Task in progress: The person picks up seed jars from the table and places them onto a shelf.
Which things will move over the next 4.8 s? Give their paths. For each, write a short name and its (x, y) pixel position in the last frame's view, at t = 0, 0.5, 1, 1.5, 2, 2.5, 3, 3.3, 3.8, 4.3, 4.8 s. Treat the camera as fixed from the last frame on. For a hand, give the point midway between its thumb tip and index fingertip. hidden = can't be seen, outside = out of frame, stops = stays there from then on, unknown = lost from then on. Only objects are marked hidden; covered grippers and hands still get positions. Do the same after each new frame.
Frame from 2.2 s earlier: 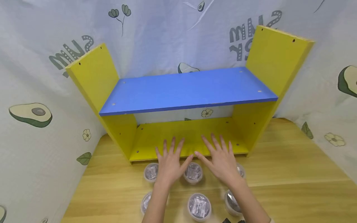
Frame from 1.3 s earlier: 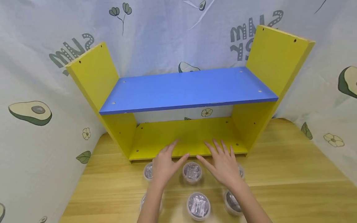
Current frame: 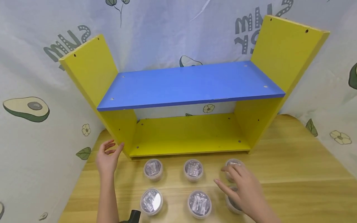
clear seed jar with purple label: (235, 201) (235, 201) (235, 201) (235, 201) (237, 198) (238, 199) (241, 196) (244, 197) (249, 192) stops
right hand: (225, 177) (234, 197) (237, 205) (238, 202) (238, 201) (239, 202) (244, 199) (245, 198) (249, 194) stops

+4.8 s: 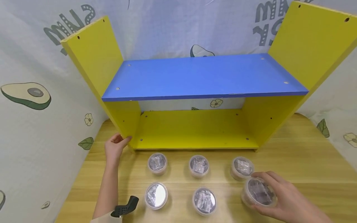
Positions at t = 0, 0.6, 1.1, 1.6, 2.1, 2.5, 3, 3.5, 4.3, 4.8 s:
clear seed jar with purple label: (259, 193) (263, 189) (263, 182) (264, 175) (265, 170) (265, 168) (265, 170) (265, 171) (263, 166) (260, 162)
right hand: (258, 194) (262, 189) (262, 183) (264, 176) (265, 171) (266, 170) (265, 171) (265, 172) (263, 168) (260, 163)

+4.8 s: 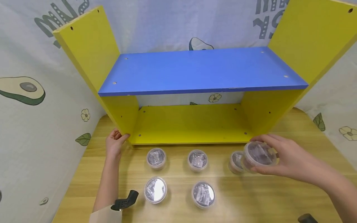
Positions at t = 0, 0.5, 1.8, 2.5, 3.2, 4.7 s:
clear seed jar with purple label: (259, 157) (263, 149) (263, 135) (266, 130) (275, 117) (283, 96)
right hand: (259, 158) (262, 151) (264, 136) (267, 131) (279, 115) (288, 90)

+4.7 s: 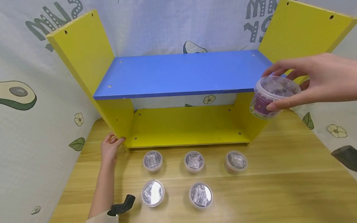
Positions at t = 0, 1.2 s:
clear seed jar with purple label: (273, 97) (271, 79)
right hand: (278, 91) (279, 68)

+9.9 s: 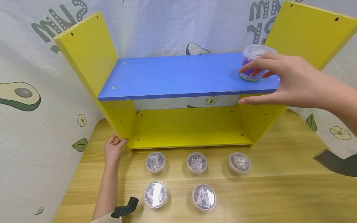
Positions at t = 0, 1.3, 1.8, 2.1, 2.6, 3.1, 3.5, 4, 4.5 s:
right hand: (252, 90) (235, 125) (231, 140) (230, 145) (228, 151) (226, 157) (225, 162) (223, 167) (220, 171)

